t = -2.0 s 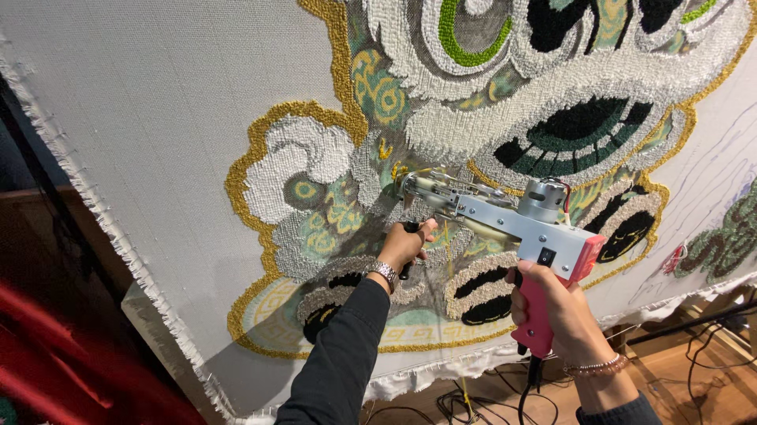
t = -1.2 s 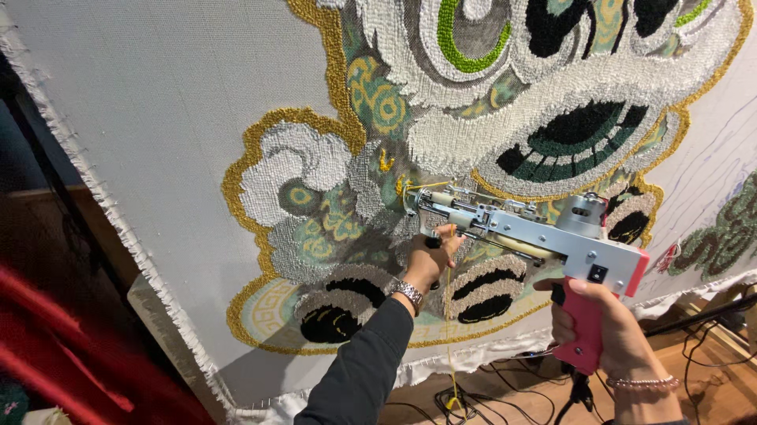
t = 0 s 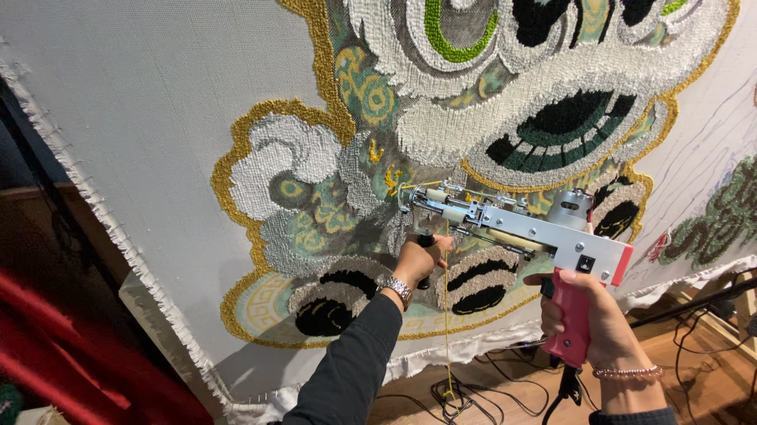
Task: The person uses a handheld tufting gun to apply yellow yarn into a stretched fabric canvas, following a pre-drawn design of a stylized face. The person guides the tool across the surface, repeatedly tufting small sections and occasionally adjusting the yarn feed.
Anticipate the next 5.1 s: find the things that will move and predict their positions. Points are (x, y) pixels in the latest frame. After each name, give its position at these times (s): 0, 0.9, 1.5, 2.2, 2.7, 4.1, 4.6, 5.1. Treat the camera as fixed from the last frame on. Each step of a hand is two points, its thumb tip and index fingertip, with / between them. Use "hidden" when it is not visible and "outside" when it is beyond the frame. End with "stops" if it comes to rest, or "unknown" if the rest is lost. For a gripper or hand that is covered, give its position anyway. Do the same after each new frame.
pink and silver tufting gun: (551, 236) (536, 228) (514, 214) (517, 218) (528, 220) (557, 236) (553, 233) (531, 226)
yellow yarn strand: (447, 319) (442, 315) (435, 309) (462, 308) (464, 293) (451, 322) stops
left hand: (450, 238)/(451, 242) (437, 236)/(441, 238) (425, 220)/(421, 238) (426, 217)/(421, 232) (437, 219)/(438, 216) (454, 246)/(454, 252) (450, 247)/(450, 251) (438, 230)/(436, 238)
right hand: (564, 273)/(528, 281) (547, 264)/(517, 273) (518, 250)/(498, 259) (520, 252)/(505, 267) (535, 257)/(509, 267) (573, 276)/(537, 284) (566, 273)/(531, 282) (537, 264)/(513, 272)

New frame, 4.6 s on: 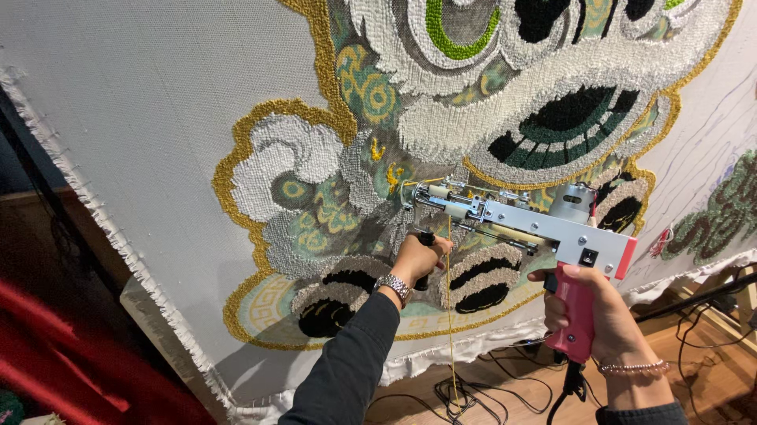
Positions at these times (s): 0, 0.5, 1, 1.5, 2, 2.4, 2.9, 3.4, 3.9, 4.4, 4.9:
pink and silver tufting gun: (554, 229) (531, 222) (509, 222) (512, 219) (530, 222) (574, 242) (559, 250) (551, 247) (539, 242) (525, 235) (516, 228)
yellow yarn strand: (450, 319) (449, 314) (440, 312) (464, 296) (477, 296) (482, 307) (466, 326) (463, 326) (454, 324) (446, 319) (443, 314)
left hand: (450, 245)/(450, 249) (438, 228)/(436, 236) (422, 218)/(421, 232) (424, 212)/(421, 226) (439, 219)/(436, 213) (471, 236)/(469, 235) (460, 247)/(458, 248) (454, 245)/(454, 252) (440, 249)/(441, 251) (432, 246)/(430, 252) (427, 243)/(424, 250)
right hand: (568, 269)/(533, 278) (539, 260)/(514, 269) (513, 258)/(498, 272) (517, 254)/(497, 269) (538, 260)/(509, 270) (593, 286)/(553, 288) (575, 293)/(552, 291) (566, 291)/(543, 287) (548, 281)/(513, 289) (532, 272)/(498, 284) (519, 266)/(489, 277)

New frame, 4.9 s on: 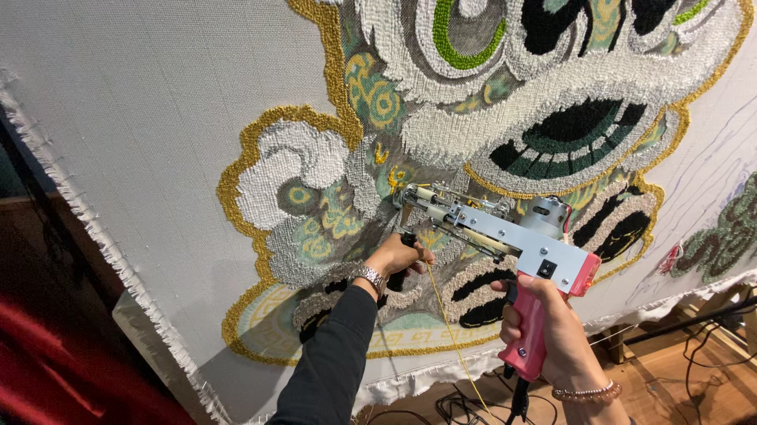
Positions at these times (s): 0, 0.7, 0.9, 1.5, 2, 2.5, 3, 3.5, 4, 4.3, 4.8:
pink and silver tufting gun: (522, 240) (519, 245) (518, 244) (522, 244) (525, 238) (528, 235) (547, 240) (613, 246) (637, 209) (623, 180) (531, 212)
yellow yarn strand: (446, 325) (457, 310) (457, 309) (472, 305) (482, 307) (496, 297) (515, 279) (530, 331) (536, 340) (535, 292) (627, 313)
left hand: (431, 253)/(428, 259) (412, 237)/(405, 256) (413, 235)/(406, 253) (418, 234)/(411, 253) (426, 232)/(417, 250) (433, 227)/(427, 250) (455, 233)/(450, 223) (500, 241)/(499, 241) (505, 242)/(514, 239) (484, 220)/(493, 223) (423, 231)/(431, 237)
right hand: (526, 278)/(495, 289) (516, 276)/(489, 293) (516, 276)/(488, 290) (522, 276)/(498, 295) (527, 274)/(501, 292) (528, 273)/(510, 291) (553, 282)/(537, 288) (638, 296)/(597, 299) (645, 273)/(578, 249) (558, 338)/(572, 350) (633, 240)/(640, 249)

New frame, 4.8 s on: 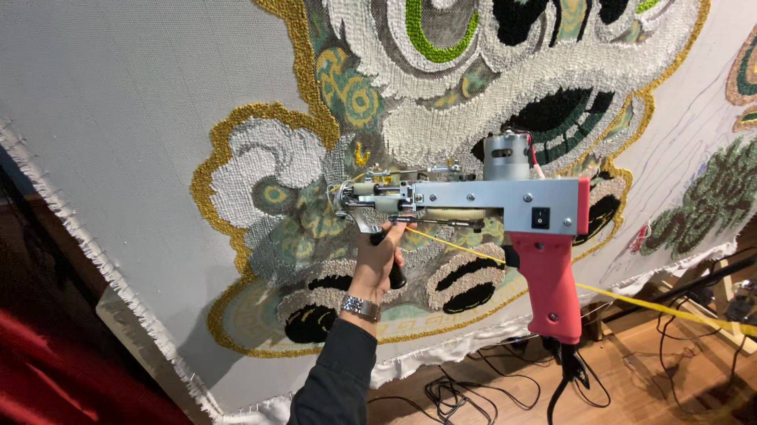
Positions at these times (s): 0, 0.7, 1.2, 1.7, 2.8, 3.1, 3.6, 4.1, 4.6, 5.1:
pink and silver tufting gun: (503, 197) (476, 236) (457, 226) (502, 189) (553, 222) (559, 236) (548, 234) (540, 230) (499, 225) (488, 234)
yellow yarn strand: (597, 290) (605, 170) (555, 221) (420, 295) (434, 327) (426, 333) (424, 327) (421, 324) (410, 317) (410, 317)
left hand: (401, 221)/(408, 226) (377, 250)/(382, 245) (363, 237)/(362, 245) (396, 234)/(402, 235) (439, 257)/(443, 252) (446, 253)/(442, 257) (436, 251)/(432, 257) (438, 243)/(424, 254) (416, 228)/(408, 237) (391, 228)/(375, 235)
right hand: (600, 221)/(607, 229) (607, 82)/(596, 89) (586, 144)/(574, 140) (557, 228)/(514, 236) (585, 248)/(560, 261) (573, 266)/(564, 280) (562, 262)/(557, 273) (552, 258)/(544, 273) (502, 260)/(500, 270) (482, 268)/(458, 280)

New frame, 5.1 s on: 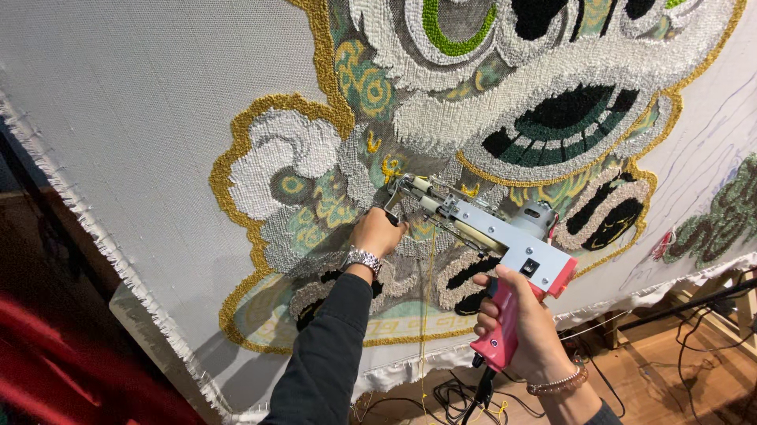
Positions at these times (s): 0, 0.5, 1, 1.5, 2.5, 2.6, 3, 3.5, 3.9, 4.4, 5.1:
pink and silver tufting gun: (509, 236) (511, 232) (514, 233) (517, 230) (595, 249) (589, 249) (572, 249) (570, 248) (557, 240) (529, 224) (522, 222)
yellow yarn strand: (423, 316) (420, 320) (426, 321) (435, 313) (461, 323) (459, 323) (444, 324) (445, 324) (436, 323) (431, 313) (432, 311)
left hand: (407, 226)/(390, 232) (408, 225)/(391, 227) (415, 221)/(398, 230) (420, 220)/(404, 233) (477, 238)/(475, 244) (475, 239)/(475, 240) (461, 246)/(464, 252) (457, 250)/(456, 259) (451, 245)/(450, 251) (442, 231)/(441, 239) (436, 222)/(437, 223)
right hand: (502, 270)/(476, 281) (506, 264)/(484, 281) (506, 264)/(487, 281) (513, 265)/(497, 281) (609, 293)/(569, 299) (604, 295)/(564, 301) (584, 292)/(547, 300) (581, 290)/(544, 299) (566, 280)/(531, 290) (532, 265)/(511, 273) (522, 258)/(509, 271)

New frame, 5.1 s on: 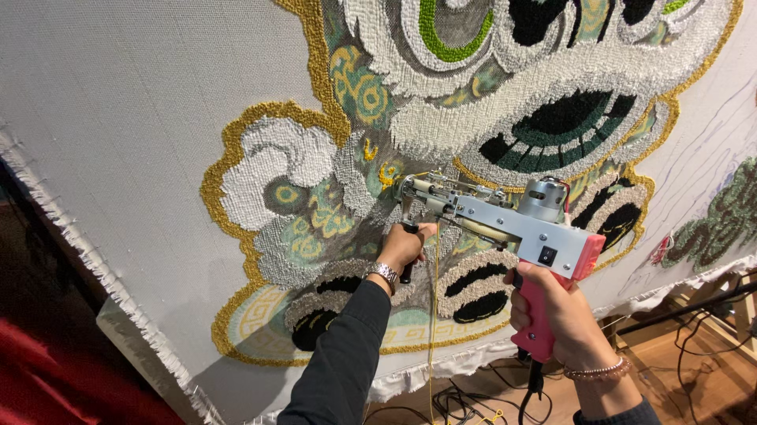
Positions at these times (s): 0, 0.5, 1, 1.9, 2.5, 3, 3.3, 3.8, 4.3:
pink and silver tufting gun: (522, 228) (525, 229) (530, 232) (593, 252) (575, 249) (531, 234) (524, 237) (525, 235) (520, 231)
yellow yarn strand: (432, 319) (434, 317) (437, 319) (453, 329) (444, 330) (434, 322) (428, 324) (425, 323) (431, 320)
left hand: (435, 228)/(435, 229) (434, 226)/(434, 226) (437, 228)/(438, 227) (472, 253)/(468, 258) (460, 250)/(455, 257) (444, 234)/(442, 240) (440, 234)/(437, 245) (433, 237)/(432, 244) (431, 229)/(424, 238)
right hand: (523, 266)/(510, 280) (524, 268)/(514, 282) (533, 272)/(511, 281) (609, 299)/(567, 304) (589, 291)/(550, 299) (536, 280)/(512, 288) (526, 278)/(504, 285) (527, 276)/(500, 287) (521, 272)/(498, 285)

